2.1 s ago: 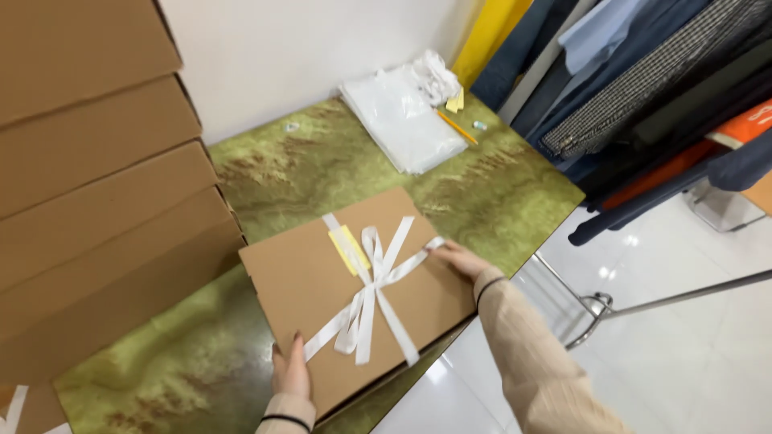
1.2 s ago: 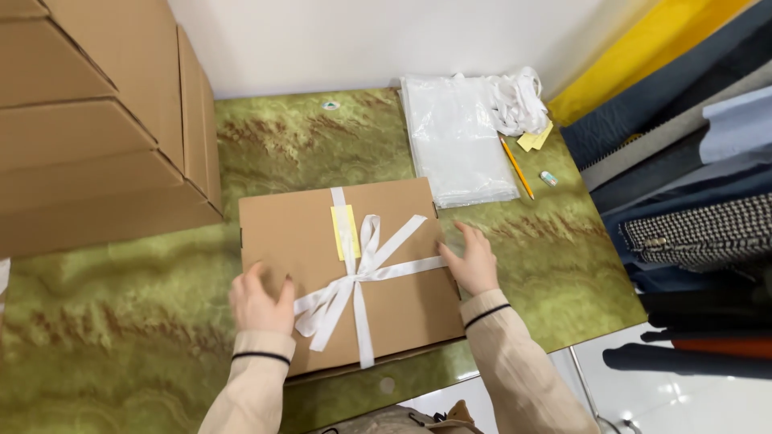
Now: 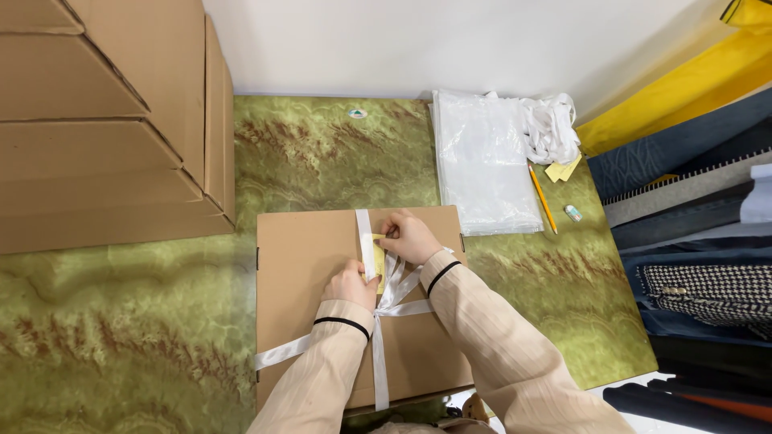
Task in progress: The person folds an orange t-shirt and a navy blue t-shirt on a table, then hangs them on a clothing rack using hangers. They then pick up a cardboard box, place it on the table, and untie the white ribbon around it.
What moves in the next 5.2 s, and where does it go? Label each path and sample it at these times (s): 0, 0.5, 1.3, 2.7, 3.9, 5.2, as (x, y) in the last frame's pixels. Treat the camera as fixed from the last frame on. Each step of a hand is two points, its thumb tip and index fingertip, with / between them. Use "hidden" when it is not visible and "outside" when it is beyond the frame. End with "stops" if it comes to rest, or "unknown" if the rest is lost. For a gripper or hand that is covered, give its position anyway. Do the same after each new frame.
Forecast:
long white ribbon: (378, 310) (378, 313) (403, 295) (403, 295) (372, 325) (401, 320)
yellow paper note: (378, 259) (396, 239) (586, 194) (572, 184) stops
left hand: (377, 280)/(363, 277) (375, 272)/(357, 257) (478, 236)/(451, 211) (416, 295)/(409, 288) (346, 339)/(346, 342) (395, 308)/(392, 306)
right hand: (381, 244)/(385, 235) (411, 226)/(415, 224) (609, 186)/(611, 195) (509, 269)/(500, 258) (377, 354)/(366, 340) (413, 216)/(412, 216)

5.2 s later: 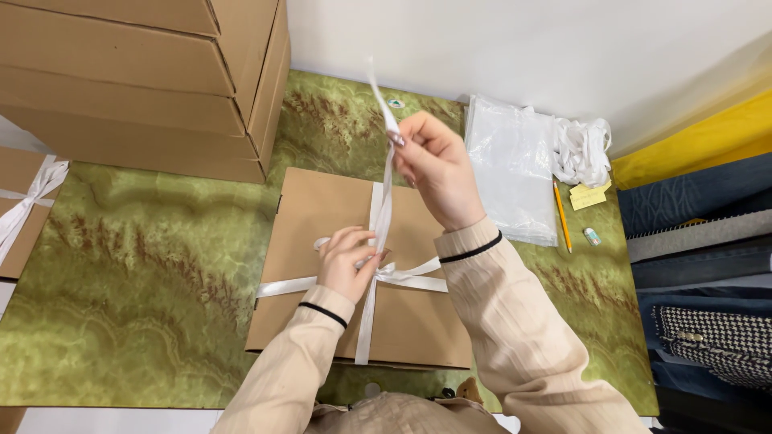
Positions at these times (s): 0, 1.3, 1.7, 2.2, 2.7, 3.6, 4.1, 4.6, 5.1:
long white ribbon: (380, 259) (370, 267) (367, 272) (369, 274) (366, 276) (370, 285) stops
left hand: (379, 257)/(377, 255) (339, 222)/(330, 219) (343, 264)/(332, 253) (359, 286)/(355, 275) (360, 288)/(357, 277) (366, 291)/(363, 284) stops
right hand: (397, 137)/(397, 139) (388, 264)/(386, 263) (399, 255)/(400, 248) (529, 138)/(530, 142) (416, 246)/(411, 231) (378, 293)/(381, 290) stops

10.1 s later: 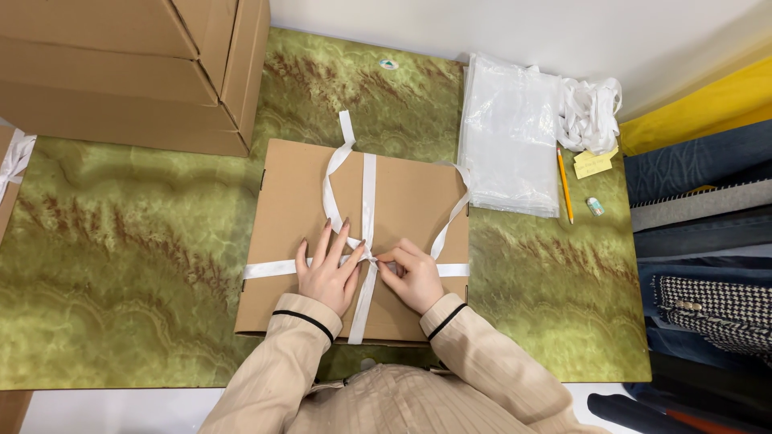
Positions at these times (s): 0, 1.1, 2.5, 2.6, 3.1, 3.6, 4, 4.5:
left hand: (356, 263)/(363, 245) (355, 262)/(360, 249) (370, 265)/(368, 259) (371, 265)/(369, 259) (372, 263)/(369, 262) (365, 264)/(364, 264) (343, 263)/(341, 264) (367, 269)/(366, 253)
right hand: (380, 263)/(378, 260) (384, 263)/(382, 258) (387, 266)/(384, 260) (386, 266)/(384, 259) (386, 266)/(383, 260) (388, 267)/(386, 262) (398, 267)/(398, 263) (396, 271)/(394, 259)

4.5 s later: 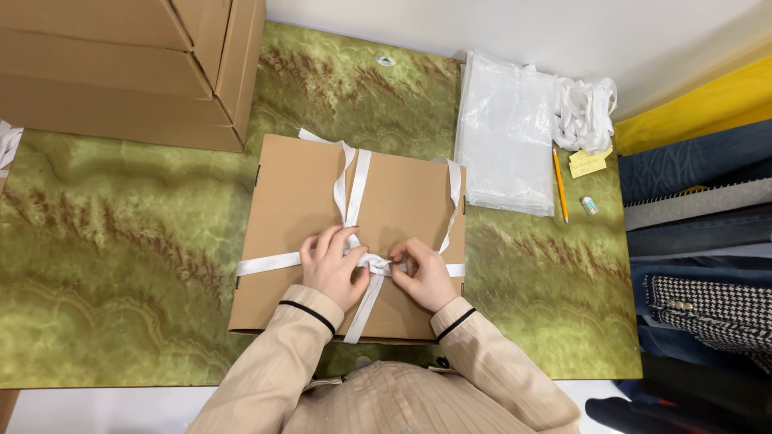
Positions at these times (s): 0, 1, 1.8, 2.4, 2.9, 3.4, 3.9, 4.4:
long white ribbon: (374, 262) (365, 256) (369, 250) (367, 245) (363, 254) (372, 252) (368, 246) (364, 247)
left hand: (364, 267)/(363, 251) (341, 264)/(332, 230) (312, 220)/(308, 210) (192, 189)/(205, 157) (209, 211)/(171, 199) (343, 229)/(321, 222) (365, 187)/(364, 191) (348, 180)/(350, 166)
right hand: (394, 270)/(392, 257) (398, 264)/(403, 253) (414, 239)/(417, 233) (509, 172)/(508, 170) (540, 120)/(535, 106) (427, 232)/(429, 231) (386, 248)/(391, 229) (399, 130)/(401, 149)

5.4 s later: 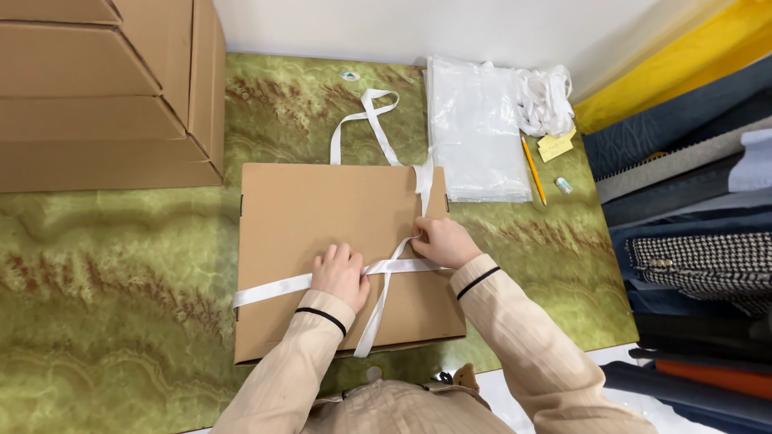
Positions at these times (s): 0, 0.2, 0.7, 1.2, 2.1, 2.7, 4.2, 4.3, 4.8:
long white ribbon: (386, 265) (387, 269) (371, 276) (369, 274) (359, 356) (343, 309) (326, 248) (323, 243) (352, 206)
left hand: (363, 281)/(356, 276) (362, 286)/(357, 284) (367, 285)/(360, 285) (363, 281)/(355, 270) (269, 380)/(274, 360) (242, 370)/(203, 352) (243, 270)/(240, 299) (245, 251)/(238, 283) (306, 234)/(298, 265)
right hand: (414, 246)/(420, 238) (419, 228)/(419, 224) (409, 262)/(408, 246) (358, 313)/(360, 309) outside (382, 326)/(390, 305) (414, 215)/(416, 233) (399, 229)/(393, 220) (399, 183)/(436, 220)

